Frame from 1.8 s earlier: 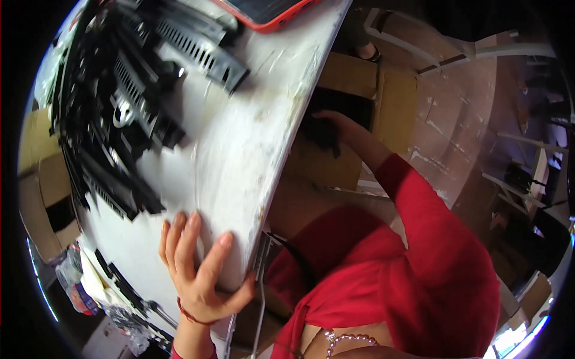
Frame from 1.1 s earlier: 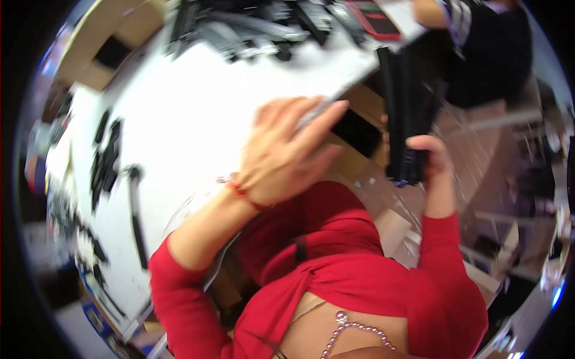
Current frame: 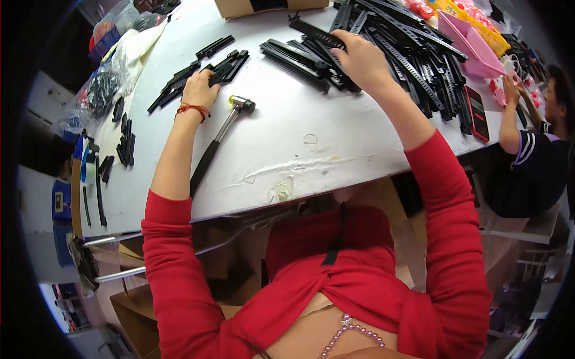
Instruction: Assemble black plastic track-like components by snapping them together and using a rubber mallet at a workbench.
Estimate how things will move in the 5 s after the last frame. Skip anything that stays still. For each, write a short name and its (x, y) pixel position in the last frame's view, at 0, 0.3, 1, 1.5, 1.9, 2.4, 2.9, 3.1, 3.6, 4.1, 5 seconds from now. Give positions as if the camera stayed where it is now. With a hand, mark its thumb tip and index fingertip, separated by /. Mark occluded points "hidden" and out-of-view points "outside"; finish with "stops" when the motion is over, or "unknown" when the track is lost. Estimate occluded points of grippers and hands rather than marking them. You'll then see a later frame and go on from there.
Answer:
long black slotted plastic strip: (332, 41) (343, 125) (353, 180) (362, 233) (368, 226) (361, 225) (369, 195) (358, 172) (341, 160) (348, 170) (364, 210)
short black slotted plastic piece: (218, 74) (237, 106) (265, 157) (265, 157) (265, 147) (262, 161) (258, 158) (263, 166) (258, 169) (261, 176) (296, 225)
left hand: (217, 85)/(211, 74) (232, 119)/(229, 105) (291, 190)/(290, 168) (245, 156)/(241, 140) (264, 161)/(259, 143) (251, 168)/(259, 145) (252, 154)/(259, 136) (266, 166)/(266, 148) (261, 169)/(264, 155) (263, 181)/(263, 162) (307, 234)/(310, 216)
right hand: (334, 49)/(335, 36) (347, 138)/(337, 113) (350, 186)/(341, 176) (339, 246)/(336, 221) (347, 234)/(346, 211) (342, 235)/(339, 211) (346, 200)/(337, 179) (329, 179)/(320, 160) (306, 170)/(300, 155) (328, 178)/(323, 152) (340, 219)/(334, 198)

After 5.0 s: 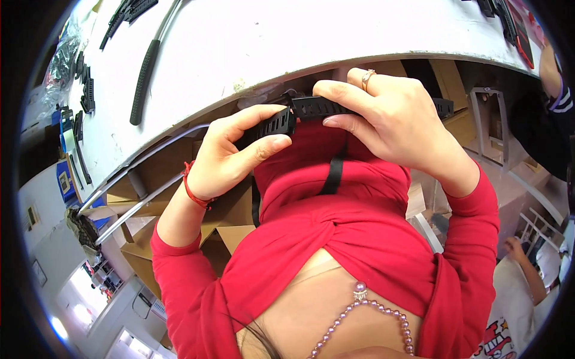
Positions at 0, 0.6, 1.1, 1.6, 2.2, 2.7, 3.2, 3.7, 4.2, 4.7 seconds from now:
long black slotted plastic strip: (373, 107) (368, 108) (369, 107) (371, 131) (377, 153) (368, 156) (367, 162) (367, 142) stops
short black slotted plastic piece: (266, 129) (267, 135) (269, 133) (280, 148) (280, 169) (278, 170) (293, 169) (280, 167) stops
left hand: (283, 142)/(289, 115) (287, 150)/(286, 119) (290, 147)/(286, 116) (290, 163)/(296, 123) (281, 145)/(307, 157) (280, 147)/(309, 160) (306, 178)/(309, 157) (288, 170)/(291, 157) (292, 172)/(293, 160) (300, 177)/(298, 157)
right hand: (335, 119)/(324, 85) (326, 125)/(321, 94) (328, 120)/(325, 92) (334, 145)/(326, 115) (348, 159)/(345, 139) (339, 164)/(335, 144) (340, 172)/(337, 147) (326, 157)/(330, 144) (321, 157)/(332, 146) (332, 159)/(328, 140)

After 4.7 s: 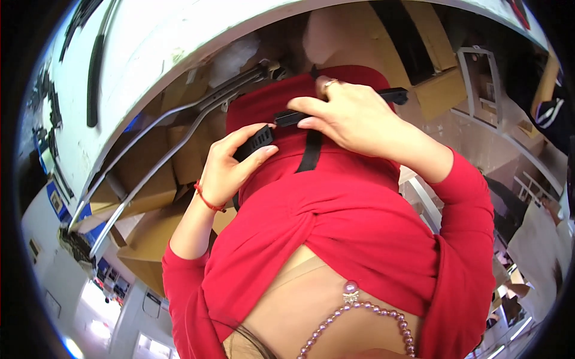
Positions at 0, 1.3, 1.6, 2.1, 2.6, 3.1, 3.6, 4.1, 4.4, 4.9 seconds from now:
long black slotted plastic strip: (341, 103) (344, 124) (350, 141) (355, 143) (350, 138) (348, 140) (350, 138) (347, 140) (348, 139) (346, 146)
short black slotted plastic piece: (252, 144) (261, 149) (274, 159) (281, 162) (268, 155) (270, 153) (267, 159) (266, 160) (265, 162) (277, 161)
left hand: (272, 151)/(267, 129) (280, 156)/(273, 134) (288, 166)/(285, 143) (296, 171)/(291, 150) (283, 167)/(281, 144) (275, 145)/(273, 164) (285, 139)/(284, 168) (281, 143)/(282, 168) (284, 145)/(280, 171) (291, 163)/(274, 170)
right hand: (304, 125)/(298, 105) (306, 139)/(300, 118) (316, 153)/(310, 132) (322, 155)/(314, 133) (317, 150)/(309, 128) (316, 154)/(308, 132) (317, 153)/(311, 134) (317, 155)/(310, 137) (317, 156)/(308, 138) (319, 164)/(308, 148)

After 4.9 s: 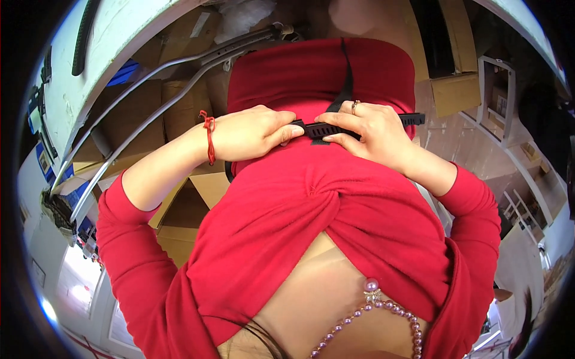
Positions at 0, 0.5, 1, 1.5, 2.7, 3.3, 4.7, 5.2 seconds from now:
long black slotted plastic strip: (364, 125) (361, 122) (363, 120) (394, 1) outside hidden hidden hidden
short black slotted plastic piece: (286, 127) (289, 120) (291, 117) outside hidden hidden hidden hidden
rubber mallet with black grip: (91, 11) (91, 11) (91, 11) (91, 11) hidden outside hidden hidden
left hand: (302, 132)/(279, 137) (300, 126)/(282, 130) (302, 124)/(285, 121) outside unknown
right hand: (331, 138)/(322, 119) (329, 132)/(319, 112) (330, 131)/(325, 111) (399, 18)/outside outside unknown

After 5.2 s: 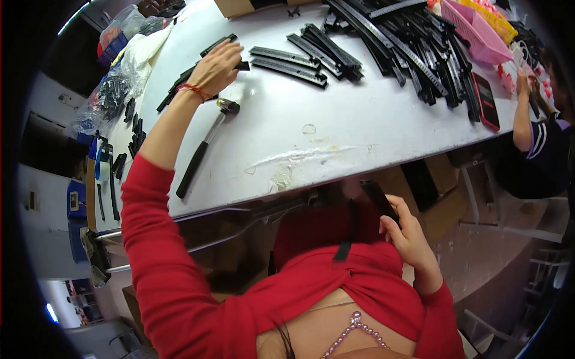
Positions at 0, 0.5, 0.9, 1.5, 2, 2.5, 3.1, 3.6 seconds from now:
long black slotted plastic strip: (386, 211) (362, 228) (366, 245) (370, 243) (356, 247) (368, 244) stops
short black slotted plastic piece: (234, 67) (292, 231) (300, 249) (303, 246) (291, 246) (303, 255) stops
left hand: (233, 66)/(239, 59) (298, 219)/(304, 219) (304, 232)/(316, 246) (307, 225)/(318, 240) (297, 229)/(305, 242) (309, 243)/(313, 257) stops
right hand: (384, 218)/(381, 207) (348, 236)/(350, 214) (353, 255)/(355, 236) (358, 254)/(354, 234) (334, 262)/(336, 246) (353, 256)/(352, 241) (351, 255)/(349, 240) (354, 252)/(345, 244)

